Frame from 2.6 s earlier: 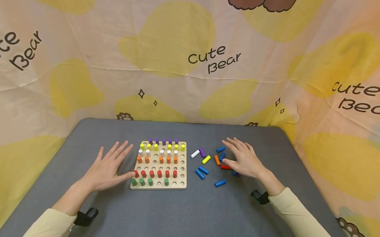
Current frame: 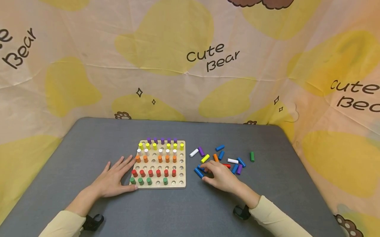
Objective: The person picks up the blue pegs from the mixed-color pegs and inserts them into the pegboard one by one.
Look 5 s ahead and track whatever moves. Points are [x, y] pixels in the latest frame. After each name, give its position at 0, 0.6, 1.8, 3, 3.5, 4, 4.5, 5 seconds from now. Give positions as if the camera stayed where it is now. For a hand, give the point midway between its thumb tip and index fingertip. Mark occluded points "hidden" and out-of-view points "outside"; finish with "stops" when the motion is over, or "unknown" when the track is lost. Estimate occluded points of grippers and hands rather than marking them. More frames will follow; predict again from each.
blue peg: [198, 173] [198, 173] [196, 173] [196, 167] [192, 160] [186, 156] [179, 155] [172, 155]
right hand: [199, 174] [197, 175] [194, 174] [193, 169] [188, 161] [182, 158] [175, 156] [167, 157]

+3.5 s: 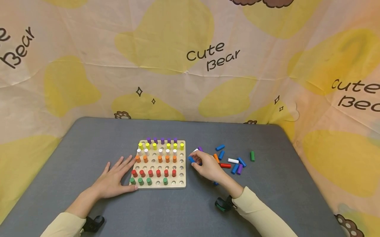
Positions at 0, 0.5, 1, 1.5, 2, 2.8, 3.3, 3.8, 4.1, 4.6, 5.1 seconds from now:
blue peg: [192, 160] [186, 156] [179, 155] [172, 155] [160, 156] [149, 157] [142, 160] [138, 162] [136, 164] stops
right hand: [188, 161] [182, 158] [175, 156] [167, 157] [156, 156] [144, 157] [137, 158] [134, 161] [133, 164] stops

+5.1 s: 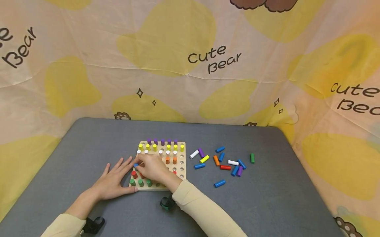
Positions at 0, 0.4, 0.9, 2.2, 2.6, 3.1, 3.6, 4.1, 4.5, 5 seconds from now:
right hand: [132, 165] [134, 164] [140, 161] [182, 157] [191, 156] [196, 161] [197, 167] [194, 169] stops

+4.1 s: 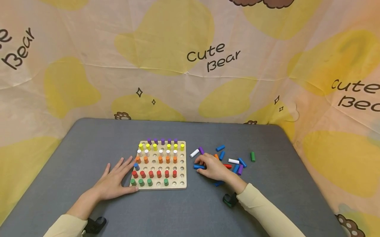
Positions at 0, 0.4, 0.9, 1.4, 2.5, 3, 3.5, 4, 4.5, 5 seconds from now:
blue peg: [199, 167] [199, 167] [199, 167] [197, 164] [186, 157] [180, 155] [170, 156] [161, 158] [154, 159] [150, 159]
right hand: [194, 168] [194, 169] [194, 169] [191, 165] [181, 158] [176, 156] [166, 157] [156, 159] [150, 160] [145, 160]

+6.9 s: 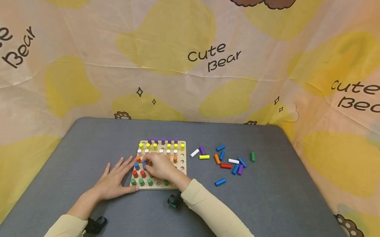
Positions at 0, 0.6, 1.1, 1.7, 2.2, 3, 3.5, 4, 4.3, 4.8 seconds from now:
right hand: [141, 165] [141, 164] [148, 163] [165, 162] [185, 163] [211, 168] [214, 178] [216, 183] stops

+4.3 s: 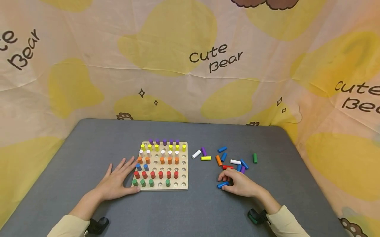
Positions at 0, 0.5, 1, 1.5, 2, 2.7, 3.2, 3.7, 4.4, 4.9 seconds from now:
blue peg: [223, 184] [223, 185] [221, 181] [212, 175] [203, 170] [193, 165] [185, 160] [178, 159] [166, 160] [158, 163]
right hand: [218, 185] [218, 186] [217, 183] [207, 178] [198, 171] [189, 166] [182, 162] [174, 160] [161, 161] [154, 164]

